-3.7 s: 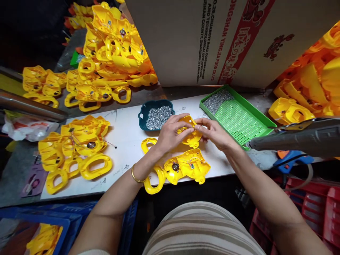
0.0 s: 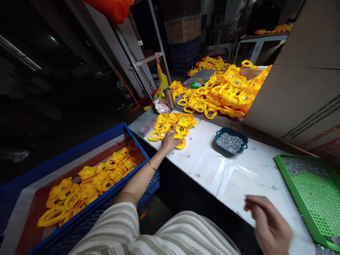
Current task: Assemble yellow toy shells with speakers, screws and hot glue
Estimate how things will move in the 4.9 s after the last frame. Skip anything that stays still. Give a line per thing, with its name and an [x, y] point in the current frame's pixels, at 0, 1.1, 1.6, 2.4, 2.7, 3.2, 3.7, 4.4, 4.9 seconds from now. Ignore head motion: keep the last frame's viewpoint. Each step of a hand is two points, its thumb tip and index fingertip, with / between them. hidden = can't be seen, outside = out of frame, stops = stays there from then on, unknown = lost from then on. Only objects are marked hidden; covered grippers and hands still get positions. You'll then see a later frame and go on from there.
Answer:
yellow toy shell with handle: [182, 130] [240, 171] [273, 203] [277, 203] [281, 205] [287, 205] [283, 204] [280, 205] [280, 204]
yellow toy shell with handle: [181, 132] [235, 178] [235, 175] [238, 174] stops
small round speaker with wires: hidden hidden [267, 201] [268, 201] [272, 203] [279, 202] [279, 206] [274, 204] [275, 203]
left hand: [184, 140]/[177, 133] [223, 190]/[220, 179] [226, 184]/[222, 178] [267, 199]/[261, 196] [269, 200]/[263, 197] [271, 198]/[267, 198] [263, 191]/[268, 191] [268, 204]/[273, 198] [272, 205]/[269, 198]

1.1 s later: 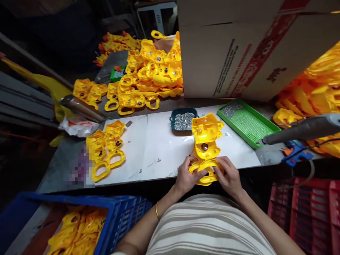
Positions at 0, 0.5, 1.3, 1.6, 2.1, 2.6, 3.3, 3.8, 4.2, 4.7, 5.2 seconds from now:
yellow toy shell with handle: [206, 145] [236, 148] [241, 146] [243, 146] [245, 144] [242, 145] [239, 146] [238, 146] [236, 146] stops
small round speaker with wires: hidden [228, 150] [229, 150] [231, 149] [235, 146] [236, 149] [233, 149] [233, 148] [232, 148] [236, 147] [236, 147]
left hand: [204, 170]/[196, 162] [203, 161]/[197, 159] [228, 149]/[225, 150] [230, 149]/[226, 150] [231, 148]/[228, 149] [224, 146]/[226, 143] [231, 152]/[231, 146] [232, 151]/[229, 147] [231, 150]/[228, 147] [219, 147]/[216, 142] [215, 149]/[215, 148]
right hand: [215, 167]/[212, 160] [238, 167]/[239, 158] [237, 153]/[234, 147] [238, 153]/[236, 147] [239, 151]/[238, 146] [237, 151]/[237, 149] [232, 151]/[233, 149] [235, 151]/[231, 148] [234, 150]/[232, 151] [242, 153]/[238, 149] [237, 158]/[233, 153]

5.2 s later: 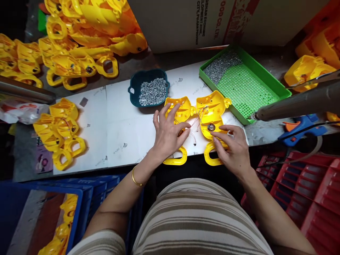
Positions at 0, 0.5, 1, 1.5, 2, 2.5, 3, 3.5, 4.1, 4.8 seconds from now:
yellow toy shell with handle: [177, 129] [176, 129] [176, 129] [176, 129] [176, 129] [176, 129] [177, 133] [178, 136] [175, 137] [179, 136]
small round speaker with wires: hidden hidden hidden [181, 133] [181, 133] [181, 133] [181, 133] [183, 136] [177, 141] [183, 141]
left hand: [188, 129]/[189, 127] [209, 128]/[205, 128] [218, 130]/[212, 129] [212, 151]/[202, 147] [208, 150]/[202, 153] [211, 147]/[204, 152] [178, 142]/[175, 135] [182, 141]/[180, 135] [171, 137]/[172, 141] [167, 134]/[165, 120]
right hand: [215, 139]/[212, 133] [214, 138]/[208, 133] [207, 141]/[206, 140] [220, 134]/[217, 133] [218, 137]/[215, 135] [215, 147]/[212, 134] [201, 139]/[193, 132] [185, 133]/[180, 132] [178, 149]/[172, 140] [184, 144]/[183, 139]

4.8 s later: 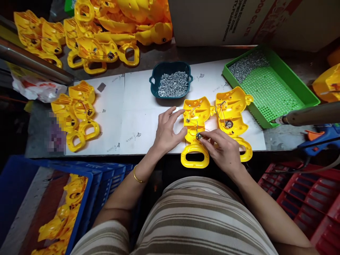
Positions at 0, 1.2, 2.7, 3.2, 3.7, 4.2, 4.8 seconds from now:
small round speaker with wires: [199, 136] [191, 132] stops
left hand: [183, 128]/[184, 113] [190, 136]/[190, 121] [193, 139]/[186, 119] [194, 153]/[189, 148] [195, 152]/[192, 148] [195, 152]/[191, 149] [190, 129]/[184, 124]
right hand: [202, 140]/[201, 134] [197, 133]/[195, 131] [207, 139]/[204, 138] [199, 141]/[199, 141] [198, 143]/[199, 144] [199, 148]/[195, 139] [196, 118]/[190, 116]

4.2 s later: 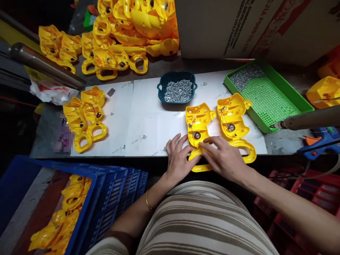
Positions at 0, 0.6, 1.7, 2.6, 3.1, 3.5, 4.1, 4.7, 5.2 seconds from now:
left hand: [198, 155]/[194, 152] [195, 132]/[189, 127] [195, 118]/[195, 122] [203, 127]/[203, 112] [203, 122]/[204, 115] [202, 125]/[204, 114] [204, 122]/[207, 118] [201, 122]/[201, 120] [201, 120]/[202, 117]
right hand: [203, 150]/[199, 142] [200, 122]/[195, 119] [209, 114]/[205, 113] [205, 117]/[206, 119] [205, 119]/[208, 122] [207, 116]/[209, 119] [207, 117]/[210, 122] [208, 123]/[205, 120] [205, 122]/[204, 120]

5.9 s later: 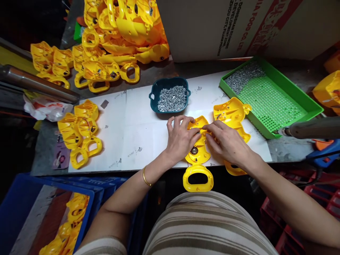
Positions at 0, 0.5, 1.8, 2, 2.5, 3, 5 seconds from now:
yellow toy shell with handle: [198, 151] [196, 151] [197, 150] [197, 150] [197, 151] [198, 151] [183, 147]
grey electric screwdriver: [314, 128] [314, 128] outside outside outside [319, 116] hidden
right hand: [208, 135]/[203, 131] [305, 167]/[327, 151] outside outside outside [253, 128]/[250, 114] unknown

